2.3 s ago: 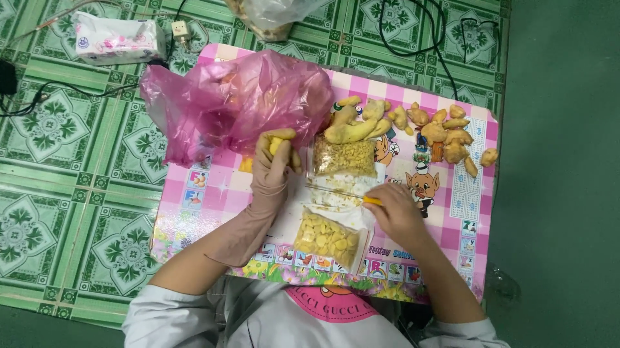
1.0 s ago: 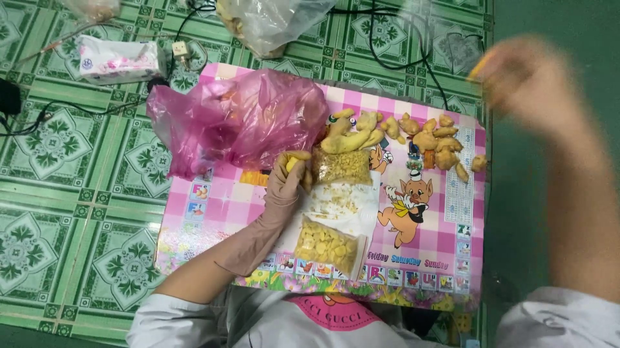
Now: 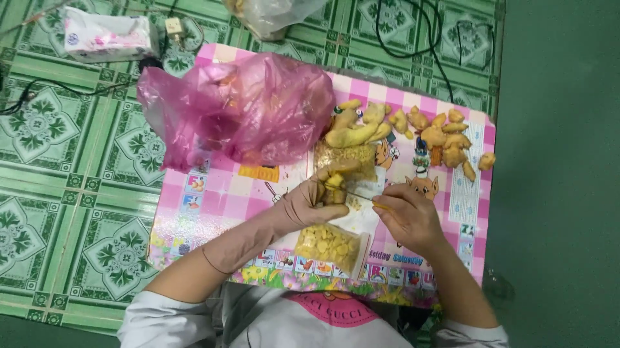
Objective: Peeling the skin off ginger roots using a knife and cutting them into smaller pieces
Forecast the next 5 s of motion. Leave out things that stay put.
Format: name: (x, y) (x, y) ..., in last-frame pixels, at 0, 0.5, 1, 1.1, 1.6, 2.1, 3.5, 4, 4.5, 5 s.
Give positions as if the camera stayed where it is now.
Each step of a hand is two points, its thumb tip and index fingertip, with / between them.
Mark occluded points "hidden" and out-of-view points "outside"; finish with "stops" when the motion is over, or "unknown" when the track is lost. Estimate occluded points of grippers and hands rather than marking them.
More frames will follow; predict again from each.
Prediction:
knife with yellow-orange handle: (371, 200) (365, 198) (366, 195) (366, 194) (367, 199) (368, 197) (409, 183) (388, 183) (381, 183) (382, 182)
partly peeled ginger piece: (334, 185) (324, 186) (325, 180) (325, 180) (322, 182) (318, 178) (312, 161) (297, 152) (302, 144) (296, 142)
left hand: (345, 213)/(348, 168) (340, 201)/(341, 188) (339, 199)/(338, 167) (338, 197)/(338, 163) (335, 189)/(335, 182) (336, 191)/(333, 169) (305, 154)/(324, 146) (306, 154)/(306, 137) (305, 148)/(308, 126) (299, 145)/(302, 127)
right hand: (376, 206)/(372, 199) (367, 201)/(367, 197) (369, 199)/(369, 198) (369, 200)/(371, 198) (368, 203)/(368, 198) (373, 201)/(376, 196) (415, 194)/(415, 182) (393, 190)/(392, 184) (386, 189)/(385, 186) (392, 187)/(389, 185)

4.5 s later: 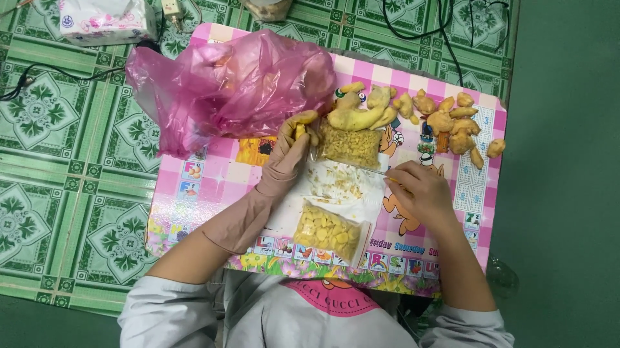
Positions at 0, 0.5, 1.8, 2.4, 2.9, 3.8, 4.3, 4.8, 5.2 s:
knife with yellow-orange handle: (384, 174) (385, 173) (396, 173) (396, 175) (400, 179) (394, 178) (388, 184) (383, 186) (375, 188)
partly peeled ginger piece: (302, 132) (296, 130) (294, 129) (295, 130) (297, 130) (319, 147) (329, 171) (323, 174) (323, 173)
left hand: (305, 136)/(309, 113) (299, 133)/(303, 114) (297, 131)/(300, 113) (298, 133)/(302, 115) (300, 133)/(305, 116) (329, 156)/(324, 119) (333, 191)/(335, 152) (334, 177)/(340, 175) (335, 176)/(340, 168)
right hand: (389, 180)/(388, 177) (395, 178)/(392, 175) (408, 180)/(406, 177) (410, 184)/(406, 180) (415, 186)/(414, 185) (402, 188)/(400, 184) (392, 189)/(392, 185) (388, 186)/(387, 186) (378, 189)/(378, 187)

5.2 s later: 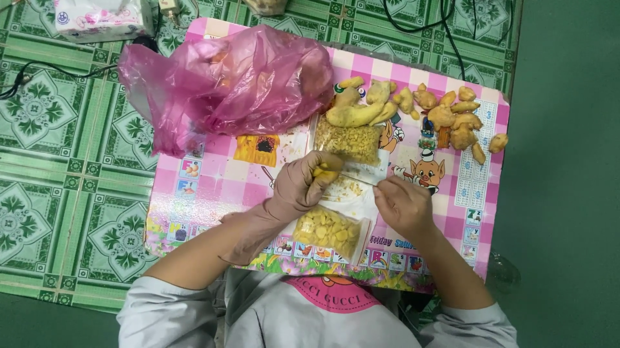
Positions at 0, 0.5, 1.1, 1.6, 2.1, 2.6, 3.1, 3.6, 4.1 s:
knife with yellow-orange handle: (374, 186) (373, 186) (377, 182) (374, 183) (375, 186) (384, 186) (379, 188) (387, 181) (394, 172)
partly peeled ginger piece: (321, 171) (320, 169) (317, 171) (300, 157) (314, 169) (316, 160) (316, 167) hidden hidden
left hand: (333, 174)/(337, 166) (329, 171)/(335, 161) (326, 172)/(335, 162) (301, 155)/(323, 146) (325, 168)/(326, 164) (329, 171)/(327, 157) (332, 180)/(323, 171) (328, 175)/(318, 169) (335, 194)/(336, 173)
right hand: (376, 187)/(377, 185) (373, 187)/(376, 185) (382, 181)/(377, 181) (380, 184)/(382, 184) (382, 187)/(379, 186) (388, 191)/(388, 186) (381, 195)/(380, 189) (388, 185)/(390, 177) (405, 164)/(409, 171)

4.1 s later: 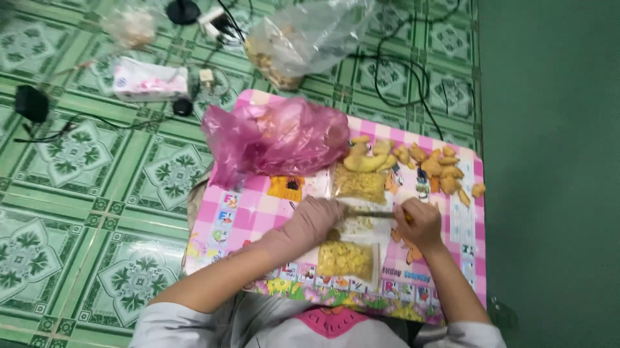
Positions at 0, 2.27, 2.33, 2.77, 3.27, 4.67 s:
left hand: (337, 233)/(338, 214) outside outside (346, 217)/(339, 211) (324, 242)/(304, 233) (346, 212)/(359, 203)

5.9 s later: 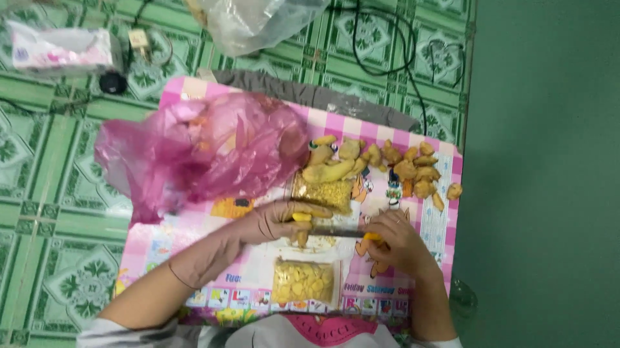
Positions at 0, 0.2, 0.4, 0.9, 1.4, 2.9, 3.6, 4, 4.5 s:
knife with yellow-orange handle: (358, 234) (360, 231) (361, 227) (362, 241) (353, 239) (376, 242) (364, 219) (373, 204) (393, 200)
partly peeled ginger piece: (302, 223) (303, 221) (305, 214) (299, 209) (295, 210) (292, 211) (292, 210) stops
left hand: (307, 225)/(324, 208) (306, 228)/(324, 205) (305, 241)/(324, 201) (302, 228)/(318, 198) (299, 228)/(314, 205) (297, 221)/(311, 202) (291, 204)/(311, 192) (288, 198)/(309, 187) (295, 209)/(314, 198)
right hand: (365, 240)/(363, 230) (369, 237)/(365, 227) (370, 237)/(367, 227) (374, 247)/(367, 237) (360, 240)/(357, 238) (388, 245)/(394, 241) (372, 237)/(364, 225) (385, 218)/(372, 208) (404, 217)/(388, 213)

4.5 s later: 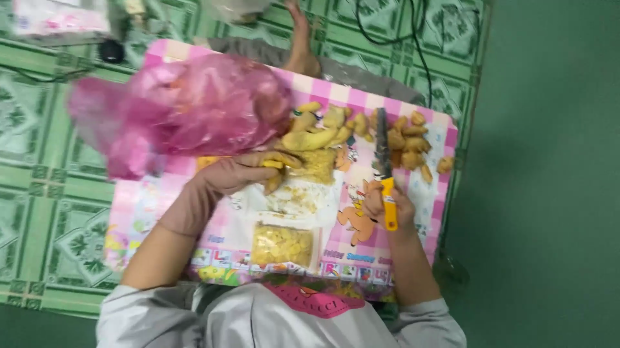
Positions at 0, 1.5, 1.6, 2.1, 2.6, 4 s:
knife with yellow-orange handle: (387, 173) (376, 169) (375, 170) (381, 169) (375, 168) (315, 216)
partly peeled ginger piece: (274, 171) (285, 177) (284, 178) (277, 180) (289, 186) (277, 201)
left hand: (274, 172)/(293, 163) (283, 185)/(303, 166) (283, 185)/(301, 166) (276, 188)/(295, 170) (282, 200)/(305, 162) (288, 210)/(281, 210)
right hand: (393, 189)/(377, 184) (385, 175)/(376, 155) (383, 175)/(376, 156) (390, 177)/(385, 158) (378, 180)/(381, 154) (331, 233)/(315, 212)

